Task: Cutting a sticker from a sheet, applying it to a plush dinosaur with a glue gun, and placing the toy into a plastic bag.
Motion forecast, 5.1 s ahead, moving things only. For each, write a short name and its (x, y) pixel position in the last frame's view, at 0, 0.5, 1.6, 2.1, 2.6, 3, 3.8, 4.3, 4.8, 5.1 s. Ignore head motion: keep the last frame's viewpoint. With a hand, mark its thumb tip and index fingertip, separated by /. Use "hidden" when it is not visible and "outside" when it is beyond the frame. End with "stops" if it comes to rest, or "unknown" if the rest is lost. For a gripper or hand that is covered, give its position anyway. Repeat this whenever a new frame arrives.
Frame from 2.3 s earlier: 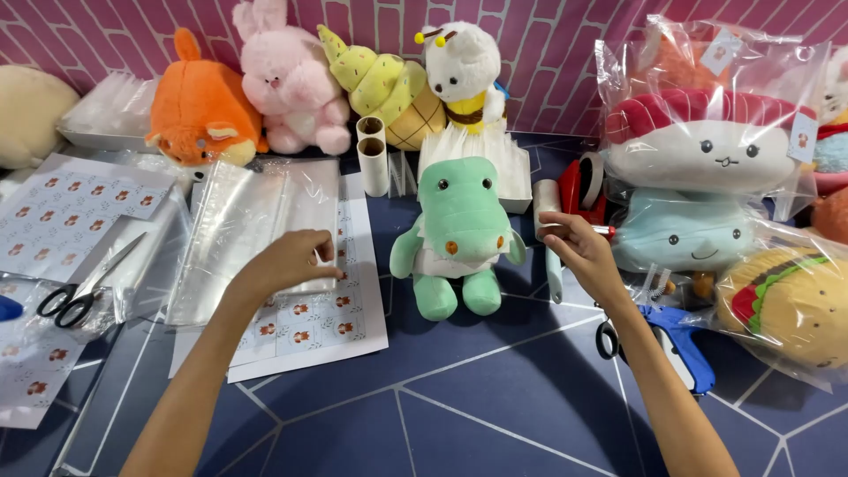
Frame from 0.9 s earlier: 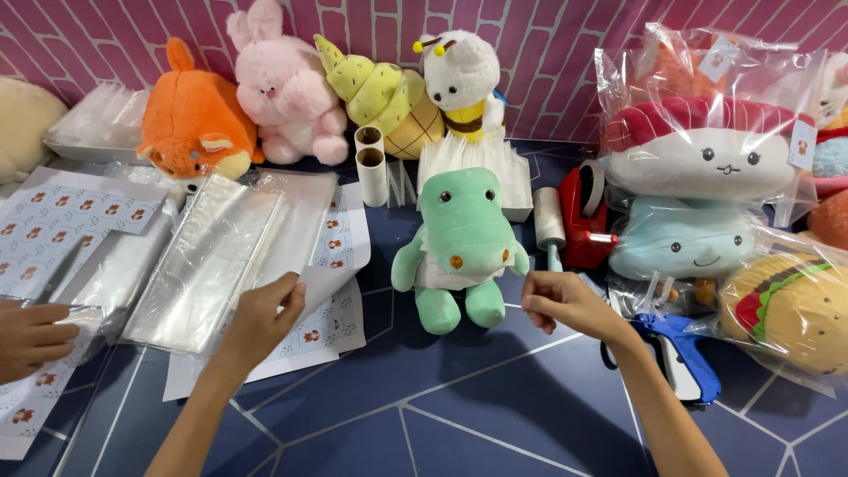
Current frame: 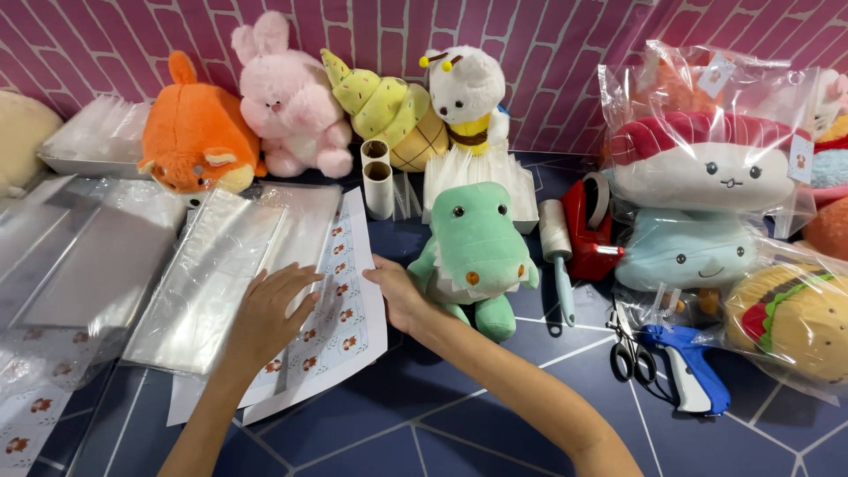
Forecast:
printed sticker sheet: (342, 307) (331, 299) (557, 201) (537, 106) (474, 71) (470, 91) (468, 92) (467, 90) (462, 90) (467, 94)
black-handled scissors: (628, 347) (628, 347) (628, 347) (628, 347) (628, 347) (633, 341) (641, 334) (636, 336) (648, 320) (604, 366)
left hand: (319, 293)/(322, 279) (307, 300)/(307, 269) (402, 229)/(420, 213) (418, 179)/(421, 162) (388, 153)/(381, 165) (385, 162)/(380, 169) (387, 164)/(383, 165) (385, 164)/(382, 162) (390, 160)/(386, 158) (397, 164)/(393, 162)
right hand: (358, 268)/(359, 253) (345, 266)/(336, 236) (652, 137)/(617, 131) (662, 78)/outside (648, 278)/(638, 272) (638, 366)/(652, 371) (658, 365)/(648, 362) (661, 370)/(639, 331) (666, 358)/(644, 341) (645, 364)/(626, 355)

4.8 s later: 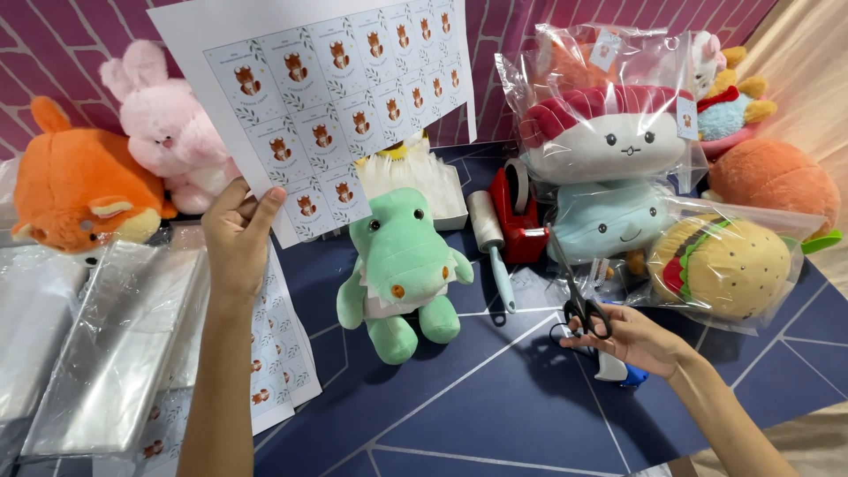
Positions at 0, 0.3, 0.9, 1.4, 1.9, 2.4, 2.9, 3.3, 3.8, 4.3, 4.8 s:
printed sticker sheet: (338, 103) (343, 107) (348, 106) (332, 97) (372, 100) (335, 82) (323, 93) (350, 112) (317, 90) (344, 107) (352, 109)
black-handled scissors: (576, 294) (544, 346) (531, 323) (540, 310) (550, 278) (558, 227) (460, 228) (479, 213) (467, 270) (456, 254) (447, 244)
left hand: (277, 186)/(275, 184) (284, 190)/(282, 187) (278, 194)/(278, 191) (273, 190)/(273, 194) (281, 187)/(280, 198) (288, 190)/(280, 193) (292, 139)/(213, 87) (320, 185)/(316, 153) (338, 173)/(311, 135) (374, 187)/(346, 145) (381, 185)/(353, 147)
right hand: (593, 329)/(575, 316) (578, 338)/(561, 332) (556, 335)/(557, 319) (571, 313)/(567, 295) (558, 293)/(546, 289) (538, 262)/(536, 249) (475, 265)/(474, 272) (501, 241)/(496, 262) (479, 304)/(488, 298) (465, 286)/(478, 288) (456, 275)/(468, 280)

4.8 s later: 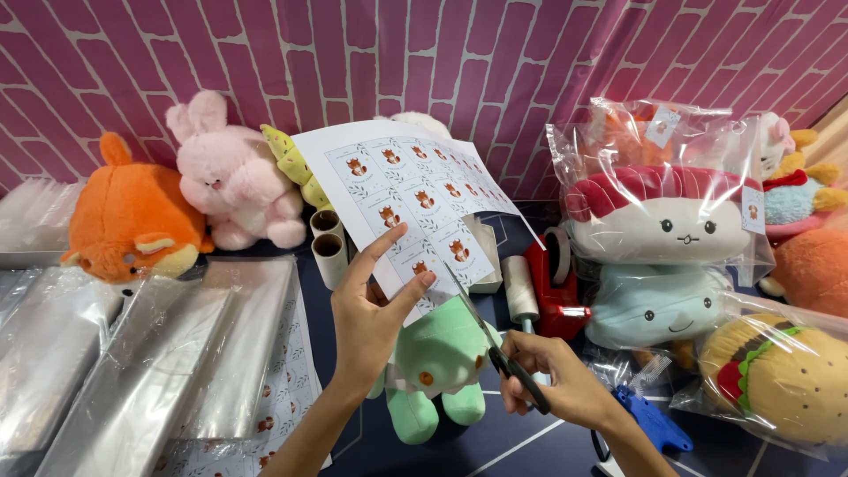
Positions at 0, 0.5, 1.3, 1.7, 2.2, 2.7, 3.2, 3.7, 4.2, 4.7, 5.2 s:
left hand: (429, 273)/(404, 229) (433, 275)/(409, 231) (432, 274)/(408, 231) (431, 273)/(407, 229) (430, 273)/(405, 227) (433, 275)/(406, 229) (433, 275)/(407, 229) (433, 275)/(407, 229) (432, 274)/(406, 228) (432, 273)/(406, 228) (447, 285)/(420, 236)

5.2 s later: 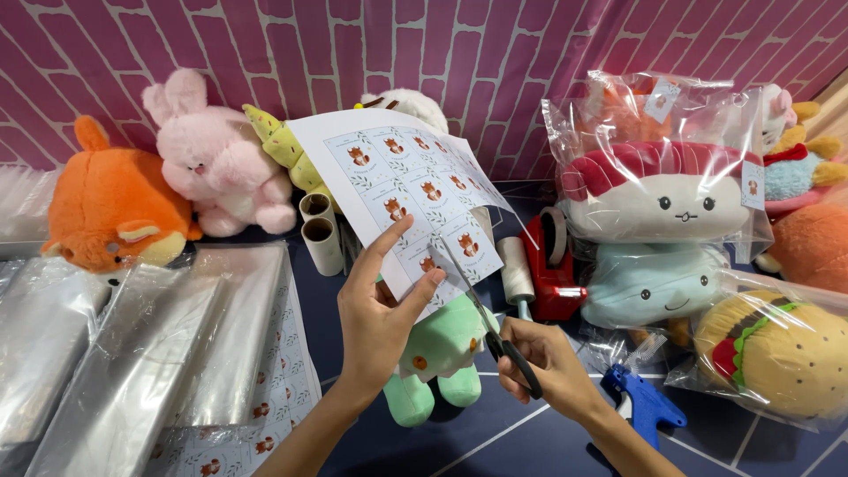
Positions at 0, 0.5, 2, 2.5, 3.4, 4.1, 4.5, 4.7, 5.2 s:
printed sticker sheet: (408, 183) (407, 184) (409, 194) (409, 194) (419, 196) (428, 226) (422, 207) (432, 197) (462, 223)
black-handled scissors: (488, 323) (484, 320) (491, 317) (489, 315) (568, 312) (549, 266) (551, 264) (542, 304) (512, 323)
left hand: (440, 269)/(411, 219) (437, 268)/(409, 219) (449, 277)/(421, 227) (448, 276)/(423, 226) (393, 265)/(390, 233) (407, 275)/(384, 268) (382, 238)/(370, 238) (400, 230)/(386, 230) (406, 265)/(397, 264)
right hand: (491, 357)/(515, 366) (486, 359)/(513, 366) (487, 354)/(513, 362) (485, 353)/(516, 362) (582, 343)/(583, 352) (548, 301)/(534, 312) (550, 300)/(539, 309) (547, 344)/(552, 340) (539, 363)/(527, 358)

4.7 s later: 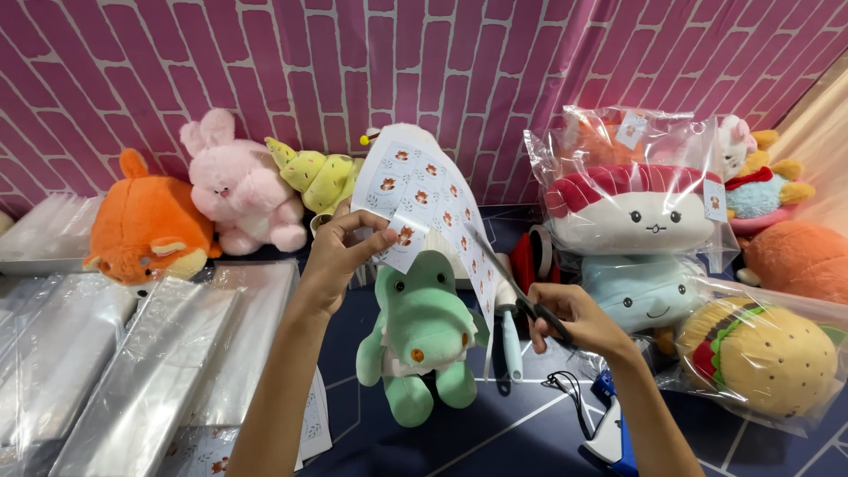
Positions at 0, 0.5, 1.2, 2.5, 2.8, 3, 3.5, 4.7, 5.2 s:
printed sticker sheet: (424, 205) (451, 229) (456, 231) (462, 212) stops
black-handled scissors: (521, 297) (495, 314) (489, 316) (489, 303) stops
left hand: (397, 232)/(385, 234) (403, 265)/(396, 265) (412, 295)/(408, 291) (442, 272)/(422, 257) stops
right hand: (525, 329)/(532, 330) (517, 343)/(511, 348) (512, 349)/(507, 347) (501, 336)/(497, 335) (502, 337)/(496, 338) (500, 336)/(495, 337) (503, 335)/(496, 338) (500, 338)/(503, 337) (500, 336)/(506, 337)

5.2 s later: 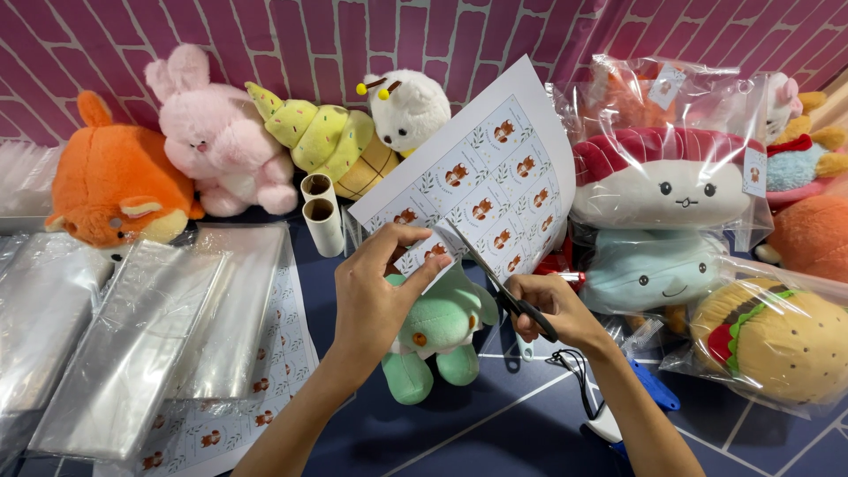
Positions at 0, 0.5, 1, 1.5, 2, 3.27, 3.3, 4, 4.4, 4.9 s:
printed sticker sheet: (480, 186) (478, 185) (478, 185) (475, 184) (474, 185) (467, 254) stops
black-handled scissors: (497, 282) (496, 281) (496, 281) (495, 279) (496, 280) (499, 284) (500, 284) (587, 223) (643, 337) (612, 375)
single cut-out fox sticker: hidden hidden hidden hidden hidden (415, 236) (414, 237) (381, 223) (350, 228) (315, 293)
left hand: (449, 259)/(428, 235) (450, 259)/(427, 236) (448, 261)/(427, 238) (449, 260)/(426, 236) (447, 261)/(426, 236) (432, 242)/(407, 226) (429, 241)/(405, 225) (362, 218)/(375, 201) (339, 233)/(334, 214) (299, 297)/(284, 284)
right hand: (513, 325)/(518, 322) (512, 322)/(522, 322) (510, 321)/(523, 321) (509, 321)/(521, 320) (509, 319)/(523, 318) (511, 324)/(516, 323) (511, 324)/(517, 324) (584, 257)/(565, 253) (642, 350)/(636, 339) (626, 401)/(643, 390)

